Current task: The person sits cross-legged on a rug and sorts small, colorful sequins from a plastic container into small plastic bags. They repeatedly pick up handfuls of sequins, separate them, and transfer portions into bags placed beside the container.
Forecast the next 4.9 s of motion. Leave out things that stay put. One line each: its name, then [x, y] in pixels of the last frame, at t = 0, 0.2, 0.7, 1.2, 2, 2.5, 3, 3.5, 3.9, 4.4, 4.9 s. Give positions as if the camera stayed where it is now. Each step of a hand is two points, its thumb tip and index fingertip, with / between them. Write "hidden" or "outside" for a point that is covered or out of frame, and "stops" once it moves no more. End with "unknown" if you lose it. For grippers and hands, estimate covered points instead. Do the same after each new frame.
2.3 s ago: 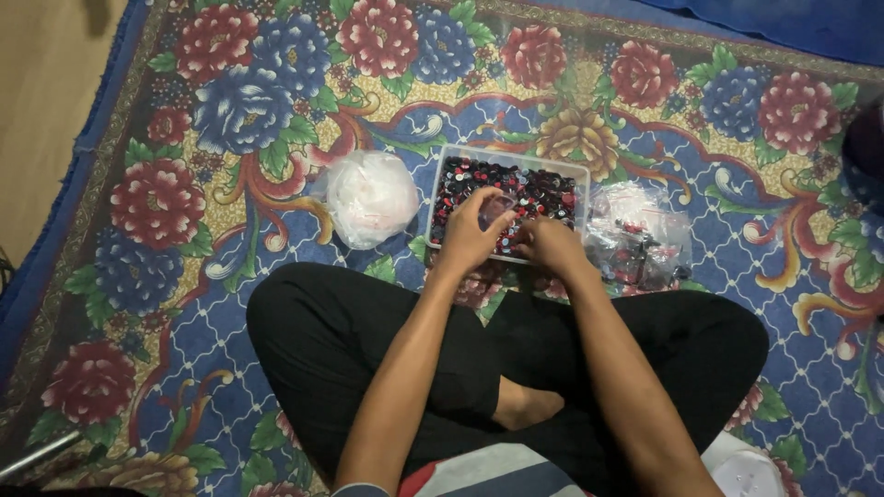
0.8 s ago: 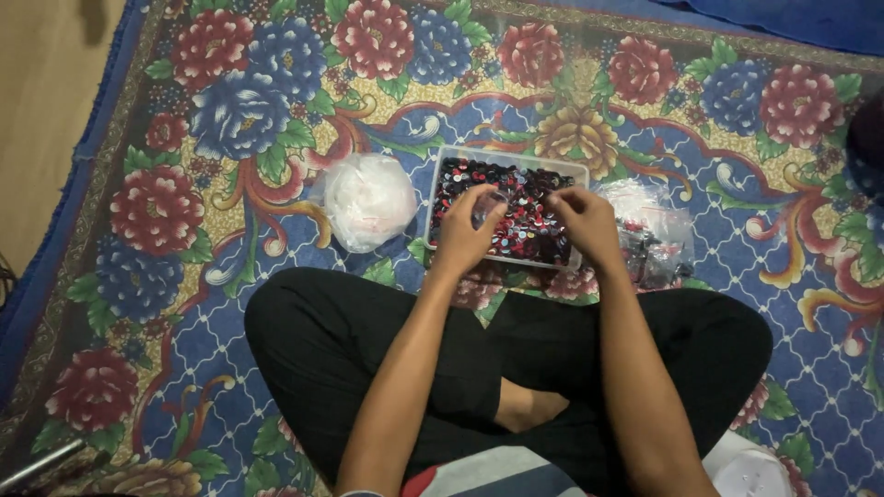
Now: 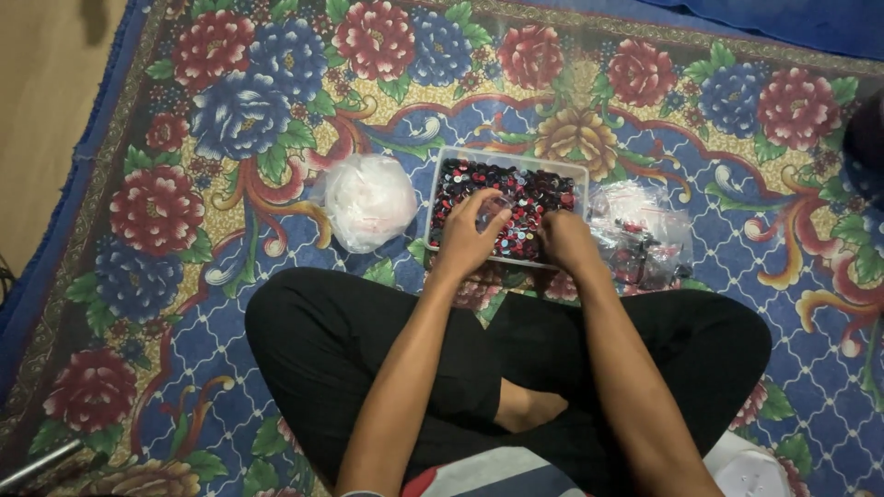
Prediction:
small clear plastic zip bag: [492, 213] [492, 214] [496, 217] [502, 224] [500, 221] [502, 224] [500, 221] [501, 222] stops
left hand: [509, 216]/[502, 197] [510, 218]/[503, 197] [513, 221]/[505, 199] [514, 235]/[511, 206] stops
right hand: [539, 237]/[540, 234] [538, 238]/[539, 236] [537, 224]/[537, 220] [525, 212]/[525, 204] [538, 234]/[539, 230] [530, 216]/[528, 207] [535, 203]/[536, 201] [536, 239]/[537, 235] [539, 232]/[542, 232] [536, 234]/[535, 229] [528, 225]/[523, 216]

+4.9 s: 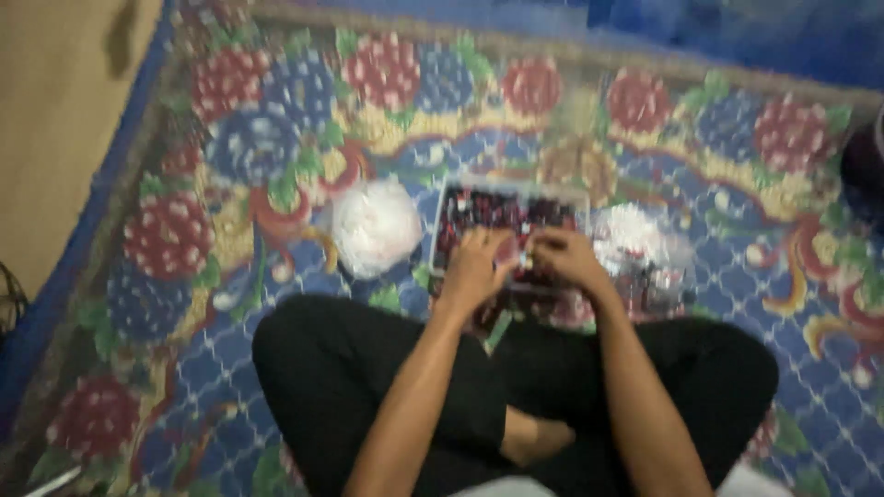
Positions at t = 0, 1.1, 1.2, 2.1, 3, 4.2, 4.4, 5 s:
left hand: [514, 261]/[511, 235] [511, 251]/[507, 230] [512, 250]/[507, 230] [513, 263]/[510, 235] [511, 268]/[508, 232] [508, 236]/[509, 237] [504, 233]/[505, 231] [514, 239]/[513, 235]
right hand: [531, 251]/[527, 242] [545, 252]/[547, 246] [546, 255]/[547, 250] [532, 246]/[532, 240] [513, 257]/[515, 245] [524, 248]/[523, 242] [526, 245]/[526, 241] [527, 240]/[530, 239]

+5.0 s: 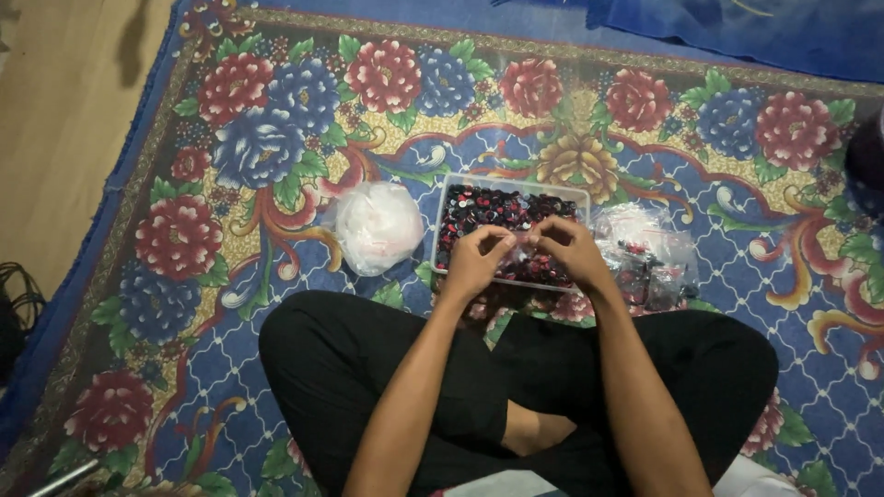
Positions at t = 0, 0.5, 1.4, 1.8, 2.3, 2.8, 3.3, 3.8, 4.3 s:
small clear plastic zip bag: [521, 250] [552, 225] hidden hidden hidden hidden hidden hidden hidden
small clear plastic zip bag: hidden hidden hidden hidden [354, 229] [445, 219] [506, 254] [496, 237] [511, 258]
left hand: [513, 237]/[511, 234] [476, 212]/[480, 213] [385, 241]/[373, 224] [364, 230]/[369, 225] [360, 225]/[353, 222] [459, 216]/[451, 205] [511, 254]/[509, 242] [491, 227]/[488, 218] [519, 295]/[520, 235]
right hand: [525, 238]/[528, 237] [566, 218]/[567, 213] [658, 228]/[666, 217] [626, 219]/[634, 205] [604, 218]/[608, 204] [560, 224]/[558, 208] [512, 245]/[514, 236] [507, 250]/[508, 239] [523, 265]/[520, 215]

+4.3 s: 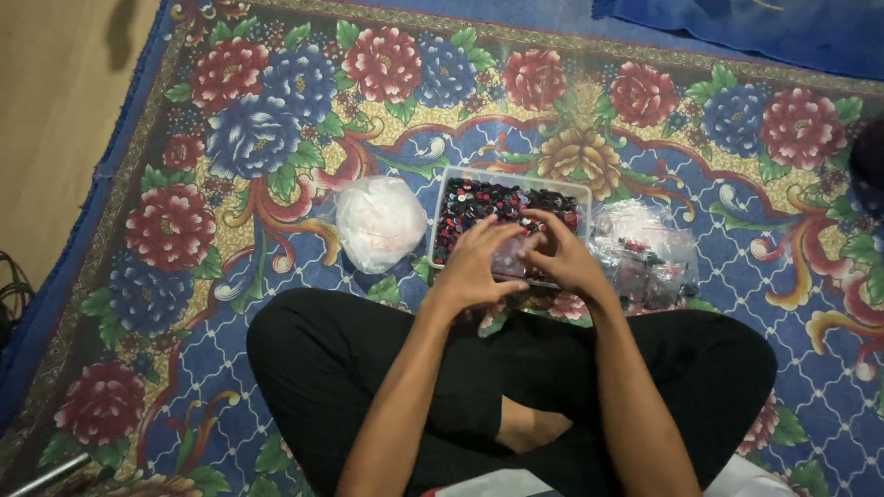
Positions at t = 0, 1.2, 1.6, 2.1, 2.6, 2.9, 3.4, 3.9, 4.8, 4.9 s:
small clear plastic zip bag: [512, 254] [509, 249] [510, 245] [512, 250] [512, 253] [514, 255] [501, 239] [503, 240] [508, 252] [510, 247]
left hand: [521, 292]/[522, 231] [516, 272]/[514, 226] [522, 263]/[516, 224] [526, 271]/[521, 228] [525, 269]/[520, 235] [522, 273]/[524, 241] [519, 249]/[510, 220] [515, 256]/[510, 218] [520, 265]/[518, 234] [521, 261]/[516, 231]
right hand: [525, 261]/[523, 210] [516, 252]/[514, 251] [524, 237]/[521, 246] [525, 242]/[522, 245] [524, 254]/[523, 253] [530, 249]/[531, 254] [528, 256]/[533, 255] [533, 257]/[533, 254] [524, 244]/[522, 233] [535, 232]/[535, 222]

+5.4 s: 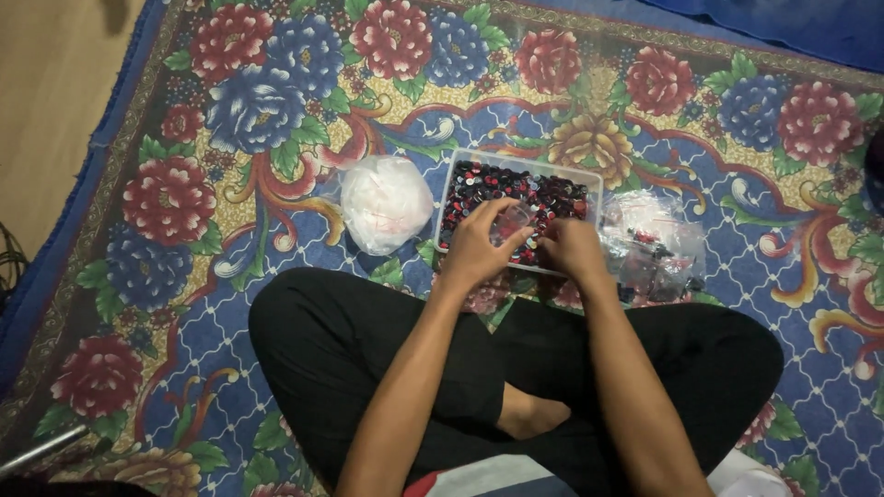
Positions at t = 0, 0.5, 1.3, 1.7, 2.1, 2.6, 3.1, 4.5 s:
left hand: [529, 235]/[519, 205] [530, 235]/[519, 205] [531, 241]/[523, 208] [525, 251]/[523, 215] [520, 252]/[524, 219] [525, 241]/[521, 208] [522, 234]/[508, 203] [524, 251]/[525, 219]
right hand: [541, 242]/[544, 238] [543, 238]/[548, 239] [548, 235]/[552, 233] [533, 232]/[531, 221] [528, 238]/[528, 230] [554, 215]/[556, 212] [540, 251]/[543, 246] [531, 233]/[531, 225]

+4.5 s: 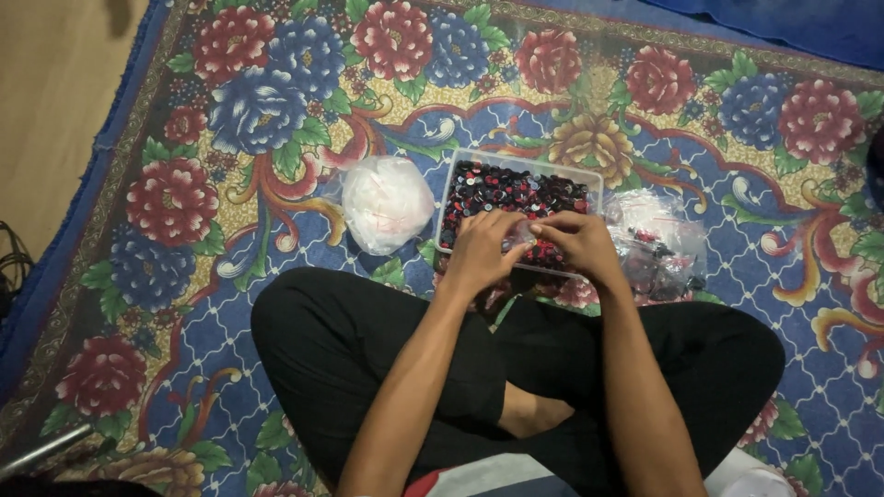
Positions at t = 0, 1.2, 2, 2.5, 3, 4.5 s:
small clear plastic zip bag: [518, 236] [502, 213] [517, 228] [499, 211] [500, 212] [521, 234]
left hand: [525, 251]/[526, 218] [522, 221]/[506, 195] [524, 245]/[523, 212] [524, 217]/[509, 193] [524, 216]/[510, 194] [525, 249]/[531, 215]
right hand: [531, 233]/[532, 224] [541, 238]/[546, 237] [537, 223]/[538, 216] [543, 235]/[545, 232] [538, 252]/[543, 249] [538, 232]/[537, 227]

